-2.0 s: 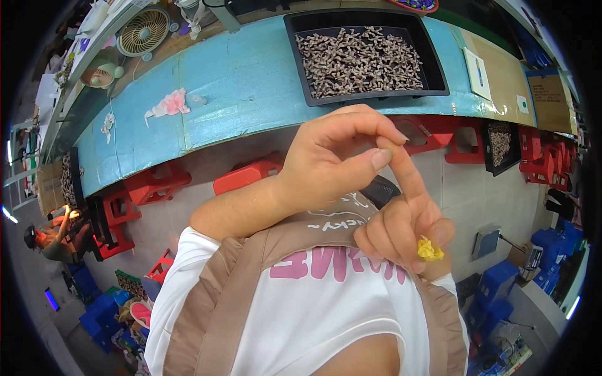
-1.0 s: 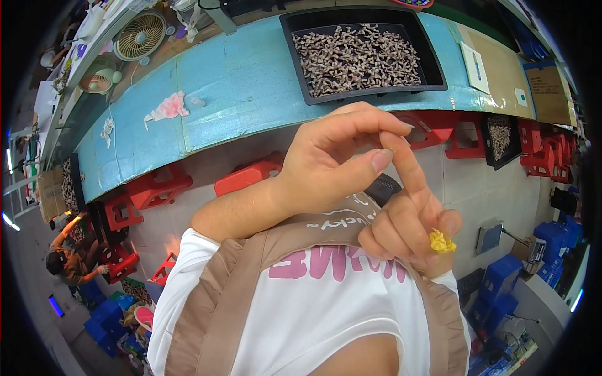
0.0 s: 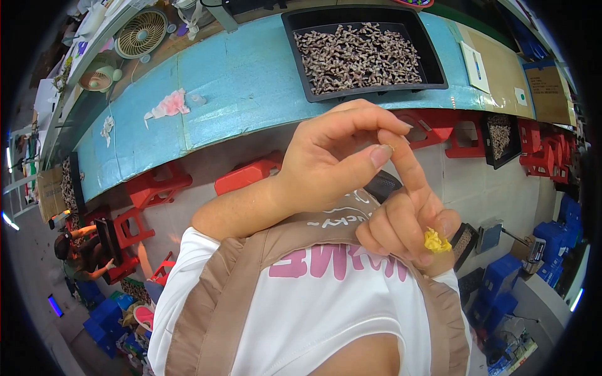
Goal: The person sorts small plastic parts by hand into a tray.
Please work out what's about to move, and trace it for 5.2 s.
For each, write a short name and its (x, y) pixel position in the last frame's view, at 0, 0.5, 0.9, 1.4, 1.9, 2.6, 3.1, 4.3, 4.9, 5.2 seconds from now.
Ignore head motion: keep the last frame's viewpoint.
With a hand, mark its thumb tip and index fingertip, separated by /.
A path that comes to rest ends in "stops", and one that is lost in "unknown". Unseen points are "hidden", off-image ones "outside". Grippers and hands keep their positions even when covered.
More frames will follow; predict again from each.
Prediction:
crumpled yellow wrapper: (435, 242) (431, 246) (430, 251) (402, 257) (439, 242) (419, 246) (407, 249) (397, 244) (410, 238) (421, 237)
left hand: (382, 155)/(403, 132) (378, 161)/(399, 138) (374, 166)/(396, 143) (382, 157)/(400, 145) (382, 156)/(407, 134) (390, 148)/(410, 139) (378, 149)/(404, 139) (366, 160)/(372, 149) (395, 193)/(411, 192) (407, 207)/(413, 204)
right hand: (444, 230)/(381, 127) (439, 235)/(378, 134) (437, 240)/(374, 142) (412, 246)/(377, 144) (453, 229)/(384, 136) (432, 231)/(384, 138) (420, 237)/(388, 146) (406, 231)/(374, 150) (421, 230)/(404, 192) (426, 229)/(411, 205)

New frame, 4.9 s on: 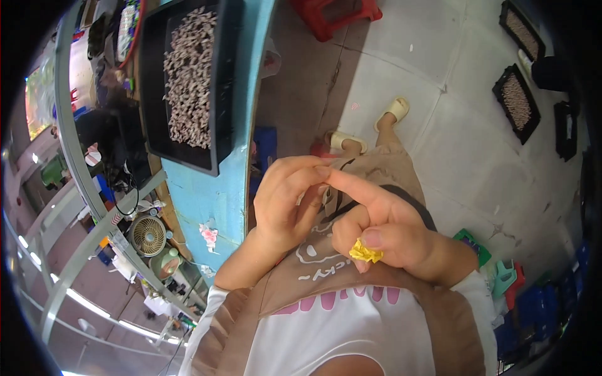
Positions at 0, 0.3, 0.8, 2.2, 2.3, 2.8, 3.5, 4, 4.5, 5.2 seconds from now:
crumpled yellow wrapper: (365, 252) (448, 149) (412, 114) (380, 127) (380, 126) (380, 125) (367, 108) (361, 114) hidden hidden
white tissue: hidden hidden hidden hidden hidden hidden hidden (262, 88) (405, 69) (449, 57)
left hand: (322, 183)/(323, 172) (400, 121)/(400, 112) (289, 82)/(285, 82) (226, 79)/(221, 76) (226, 80)/(220, 76) (202, 86)/(197, 82) (219, 80)/(210, 76) (262, 86)/(255, 89) (405, 67)/(405, 73) (415, 39)/(418, 28)
right hand: (363, 237)/(321, 177) (445, 132)/(403, 112) (415, 108)/(406, 109) (381, 122)/(378, 124) (382, 121)/(379, 123) (382, 120)/(379, 121) (370, 103)/(366, 105) (364, 109)/(359, 109) (406, 60)/(403, 62) (462, 59)/(466, 45)

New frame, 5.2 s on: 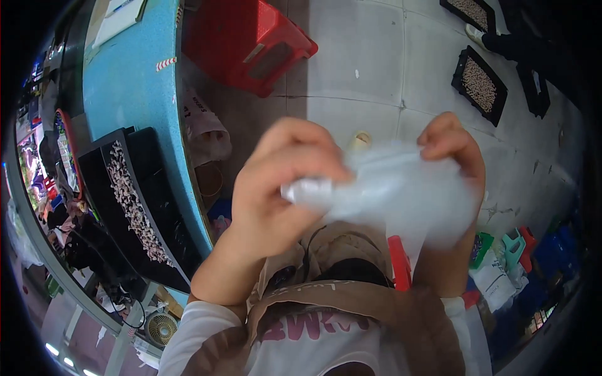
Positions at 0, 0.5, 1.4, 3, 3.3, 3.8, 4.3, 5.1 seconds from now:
white tissue: (395, 193) (353, 134) (342, 127) hidden hidden hidden hidden hidden
pile of small pinkish plastic parts: (133, 202) (133, 202) (133, 202) (133, 202) (133, 202) (140, 246) (167, 216) (157, 241)
left hand: (341, 190)/(344, 169) (345, 165)/(331, 133) (308, 128)/(309, 110) (287, 211)/(298, 217) (274, 208)/(283, 210) (151, 206)/(139, 198) (176, 180)/(161, 166) (148, 252)/(133, 252)
right hand: (417, 166)/(423, 144) (370, 154)/(372, 135) (395, 134)/(386, 131) (267, 176)/(270, 171) (250, 167)/(250, 173) (352, 104)/(354, 100) (157, 157)/(141, 149) (164, 224)/(145, 213)

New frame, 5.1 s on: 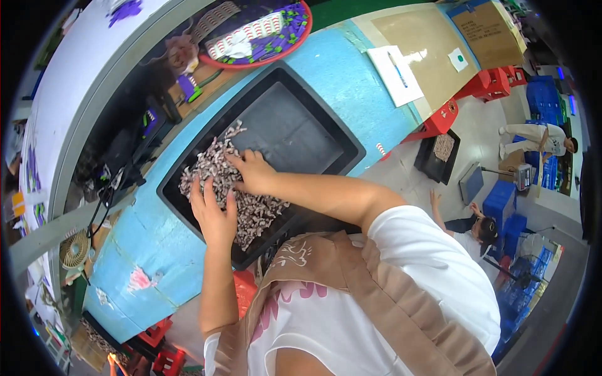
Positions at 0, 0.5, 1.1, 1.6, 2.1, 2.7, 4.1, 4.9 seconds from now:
left hand: (228, 195)/(211, 178) (257, 144)/(250, 126) (237, 172)/(234, 161) (283, 185)/(274, 164) (277, 186)/(270, 182) (239, 136)/(234, 125) (270, 195)/(255, 182) (265, 197)/(253, 184)
right hand: (239, 184)/(230, 155) (308, 148)/(300, 140) (285, 171)/(282, 159) (295, 157)/(296, 152) (290, 183)/(286, 176) (305, 147)/(309, 136) (263, 150)/(252, 146) (270, 158)/(269, 153)

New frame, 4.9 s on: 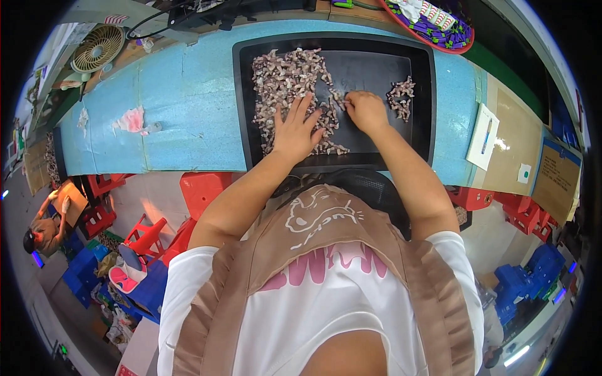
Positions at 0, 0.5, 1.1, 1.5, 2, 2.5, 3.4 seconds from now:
small pinkish plastic part: hidden hidden (338, 149) (351, 142) (408, 134) hidden hidden
right hand: (350, 104)/(351, 100) (333, 115)/(341, 112) (351, 131)/(358, 124) (358, 148)/(364, 144) (339, 130)/(341, 122) (384, 127)/(392, 118) (347, 144)/(348, 135)

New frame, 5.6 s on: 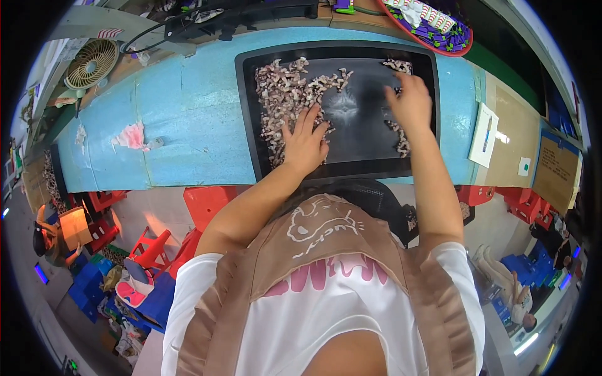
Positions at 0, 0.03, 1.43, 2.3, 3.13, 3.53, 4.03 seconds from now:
small pinkish plastic part: hidden hidden hidden (323, 117) (355, 134) hidden hidden
left hand: (322, 143)/(327, 127) (322, 143)/(327, 126) (323, 143)/(327, 126) (321, 126)/(311, 104) (346, 132)/(348, 135) (323, 141)/(322, 129) (318, 124)/(318, 122)
right hand: (389, 90)/(400, 77) (379, 89)/(387, 73) (346, 94)/(344, 79) (327, 121)/(323, 113) (358, 141)/(357, 128) (375, 128)/(382, 112) (330, 137)/(333, 133)

